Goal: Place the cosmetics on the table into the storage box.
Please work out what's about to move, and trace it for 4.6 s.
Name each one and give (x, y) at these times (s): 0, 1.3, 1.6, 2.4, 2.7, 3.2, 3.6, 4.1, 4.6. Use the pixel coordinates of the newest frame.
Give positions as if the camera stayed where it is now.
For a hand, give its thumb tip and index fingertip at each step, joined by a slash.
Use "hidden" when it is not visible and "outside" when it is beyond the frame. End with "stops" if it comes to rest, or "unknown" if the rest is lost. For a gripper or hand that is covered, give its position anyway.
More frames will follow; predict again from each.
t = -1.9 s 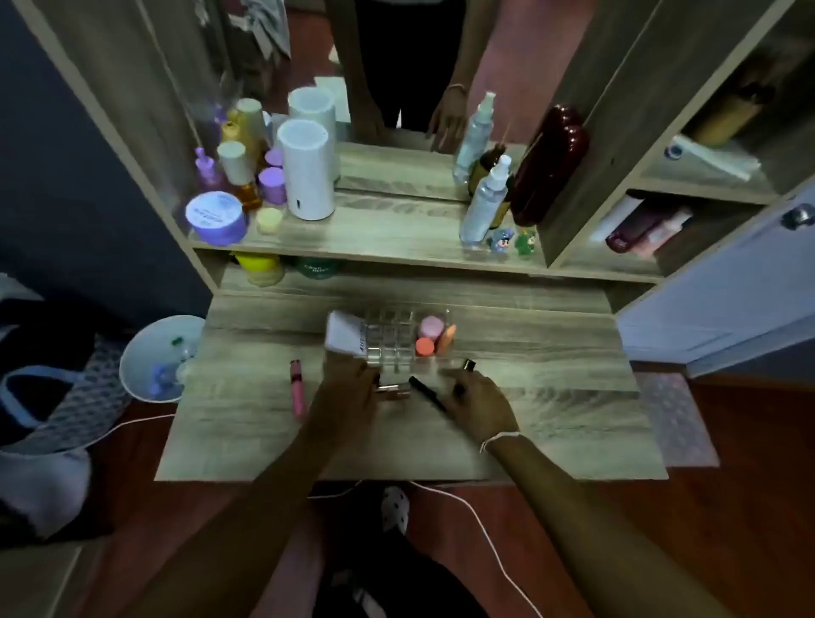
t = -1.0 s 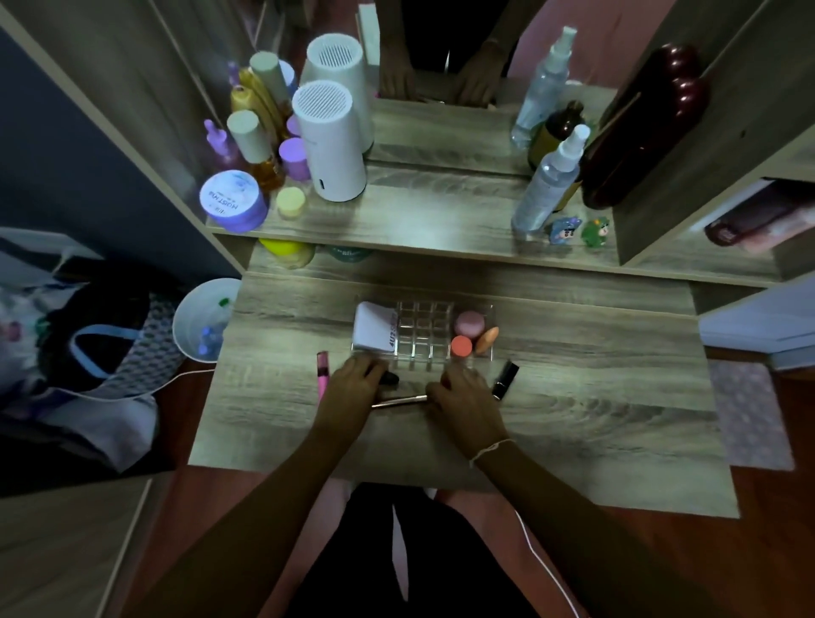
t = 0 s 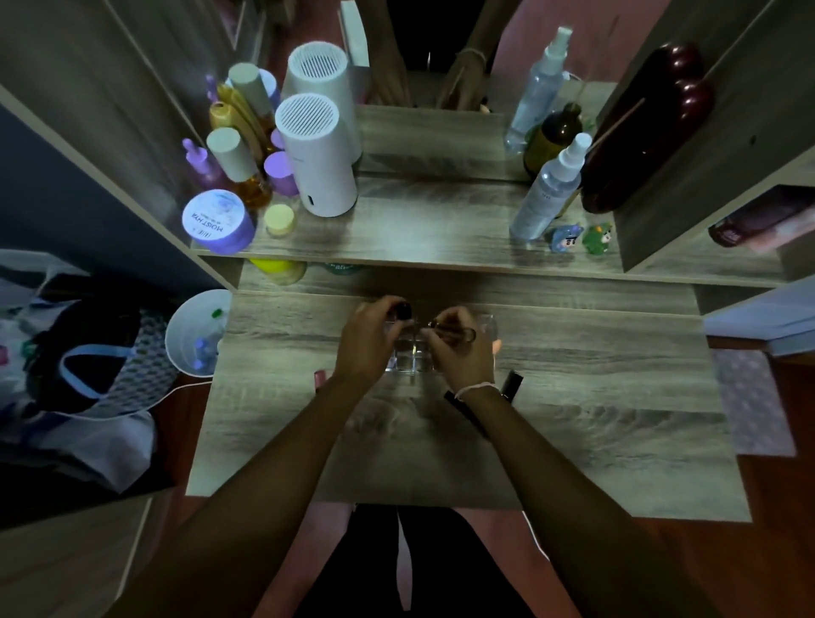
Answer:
pink lip gloss tube: (320, 380) (320, 380) (320, 380) (318, 398) (313, 380) (385, 325) (400, 329) (404, 333) (403, 336)
long black mascara tube: (463, 412) (463, 412) (463, 412) (458, 415) (459, 397) (446, 345) (455, 317) (452, 319) (448, 320)
left hand: (404, 323)/(402, 302) (403, 334)/(393, 303) (404, 399)/(401, 379) (323, 408)/(309, 395) (321, 389)/(309, 380) (395, 337)/(389, 322) (401, 343)/(402, 323) (403, 343)/(402, 324) (402, 355)/(392, 327)
right hand: (423, 334)/(433, 328) (437, 344)/(441, 331) (500, 408)/(504, 404) (456, 423)/(465, 414) (453, 390)/(461, 388) (440, 339)/(454, 333) (449, 318)/(461, 311) (448, 329)/(450, 314) (447, 332)/(458, 314)

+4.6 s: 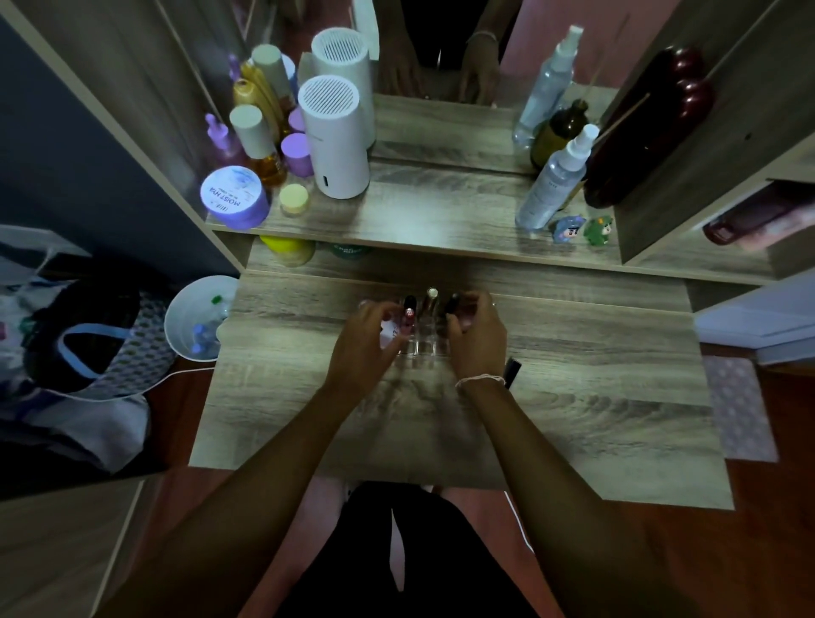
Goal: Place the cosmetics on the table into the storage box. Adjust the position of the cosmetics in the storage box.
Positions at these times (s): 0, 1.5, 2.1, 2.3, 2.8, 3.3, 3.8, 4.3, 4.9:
short black lipstick: (511, 372) (517, 373) (446, 344) (436, 332) (429, 322) (430, 325) (424, 322) stops
left hand: (407, 336)/(398, 309) (417, 427)/(418, 394) (392, 421)/(391, 388) (391, 421)/(392, 385) (392, 419)/(392, 385) (391, 419)/(392, 385) (391, 421)/(392, 385) (392, 421)/(393, 385) (385, 415)/(389, 392)
right hand: (451, 316)/(462, 299) (511, 379)/(527, 379) (440, 354)/(451, 344) (433, 341)/(442, 330) (429, 335)/(431, 320) (434, 338)/(434, 317) (420, 331)/(436, 319) (420, 324)/(436, 318) (428, 336)/(441, 320)

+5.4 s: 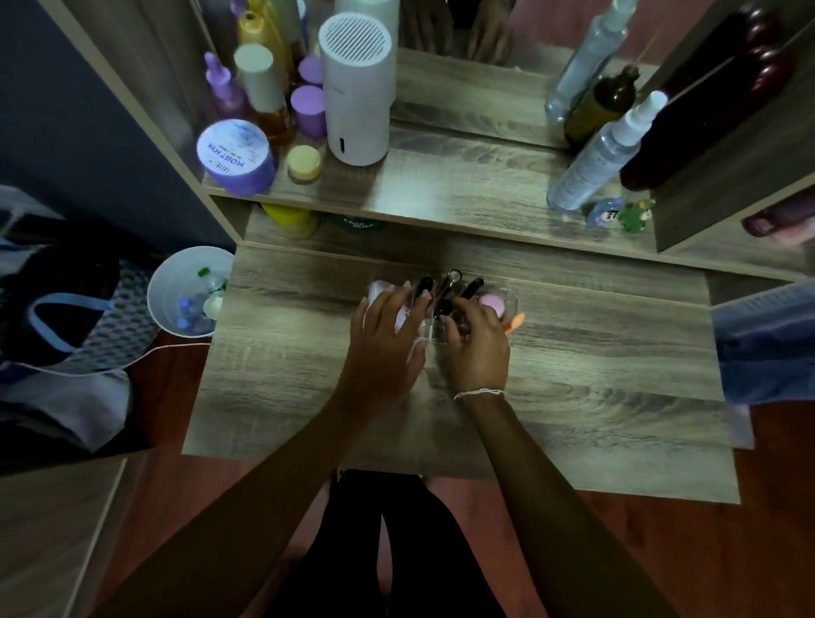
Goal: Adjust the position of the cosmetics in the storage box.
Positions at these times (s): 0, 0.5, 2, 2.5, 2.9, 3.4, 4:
left hand: (419, 347)/(419, 300) (415, 341)/(415, 296) (418, 344)/(419, 293) (418, 346)/(420, 295) (423, 348)/(428, 306) (406, 324)/(405, 287) (389, 324)/(384, 290)
right hand: (446, 319)/(454, 300) (445, 314)/(452, 301) (468, 308)/(490, 270) (468, 313)/(492, 274) (472, 311)/(497, 271) (441, 333)/(451, 315) (439, 314)/(451, 302)

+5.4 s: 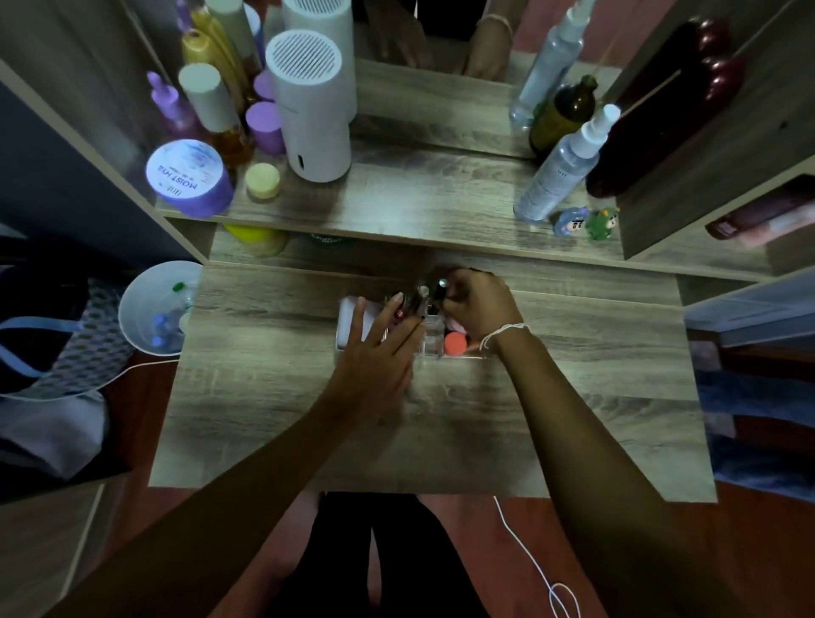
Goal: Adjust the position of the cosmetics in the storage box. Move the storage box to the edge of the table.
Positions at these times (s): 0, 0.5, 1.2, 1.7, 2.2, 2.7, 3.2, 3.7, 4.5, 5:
clear acrylic cosmetics organizer: (424, 329) (424, 329) (424, 329) (424, 329) (414, 330) (415, 328) (428, 328) (459, 333) (539, 345) (585, 345)
pink lip gloss tube: (396, 320) (396, 320) (396, 320) (396, 320) (396, 321) (395, 321) (408, 320) (436, 326) (518, 334) (565, 335)
slim gold cosmetic tube: (420, 298) (420, 298) (420, 298) (420, 298) (417, 297) (419, 297) (431, 297) (459, 302) (540, 315) (585, 315)
long black mascara tube: (439, 292) (439, 298) (438, 300) (439, 301) (438, 300) (439, 300) (450, 300) (473, 301) (553, 312) (598, 312)
short black lipstick: (433, 310) (433, 310) (433, 310) (433, 310) (421, 327) (423, 324) (436, 323) (469, 330) (557, 343) (603, 341)
small black-capped cosmetic tube: (397, 300) (397, 300) (397, 300) (397, 300) (397, 299) (398, 298) (411, 297) (439, 303) (522, 315) (569, 316)
left hand: (410, 359)/(414, 322) (408, 360)/(414, 322) (407, 360)/(416, 324) (372, 355)/(317, 300) (386, 368)/(341, 317) (382, 358)/(343, 313) (393, 355)/(356, 315) (422, 361)/(384, 319) (499, 368)/(463, 322) (557, 369)/(505, 326)
right hand: (444, 304)/(446, 299) (445, 310)/(442, 290) (445, 311)/(443, 278) (467, 377)/(517, 327) (440, 364)/(488, 320) (448, 356)/(489, 319) (458, 357)/(500, 320) (487, 363)/(524, 331) (565, 377)/(599, 344) (614, 378)/(642, 347)

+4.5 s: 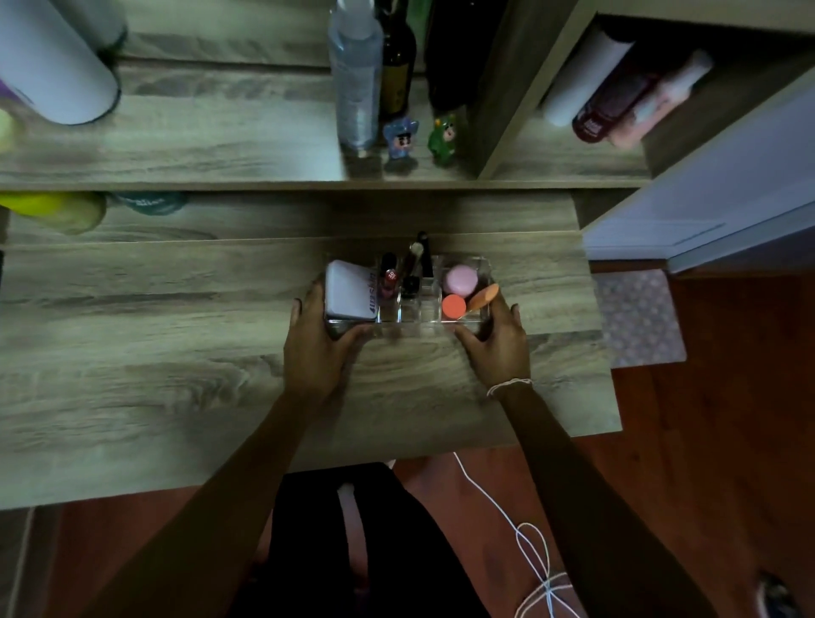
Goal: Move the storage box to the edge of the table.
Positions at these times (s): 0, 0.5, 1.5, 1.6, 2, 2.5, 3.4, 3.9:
clear acrylic cosmetics organizer: (407, 292) (459, 285) (494, 270) (494, 272) (497, 277) stops
pink lip gloss tube: (388, 284) (441, 278) (477, 263) (477, 264) (480, 270) stops
slim gold cosmetic tube: (413, 259) (463, 253) (497, 242) (498, 243) (502, 245) stops
long black mascara tube: (425, 254) (476, 247) (510, 233) (509, 234) (513, 240) (526, 237) stops
short black lipstick: (410, 287) (462, 278) (498, 262) (497, 263) (501, 272) stops
small black-capped cosmetic tube: (388, 261) (441, 255) (476, 242) (477, 243) (480, 248) stops
left hand: (370, 325)/(326, 279) (429, 316)/(379, 278) (458, 305)/(414, 263) (458, 307)/(413, 264) (463, 312)/(415, 267) (485, 369)/(483, 328) (489, 361)/(491, 312) (482, 359)/(482, 310)
right hand: (449, 324)/(485, 283) (503, 318)/(531, 280) (538, 298)/(568, 260) (538, 300)/(568, 261) (546, 308)/(573, 266) (556, 240)/(551, 225) (524, 248)/(529, 243) (521, 247)/(525, 238)

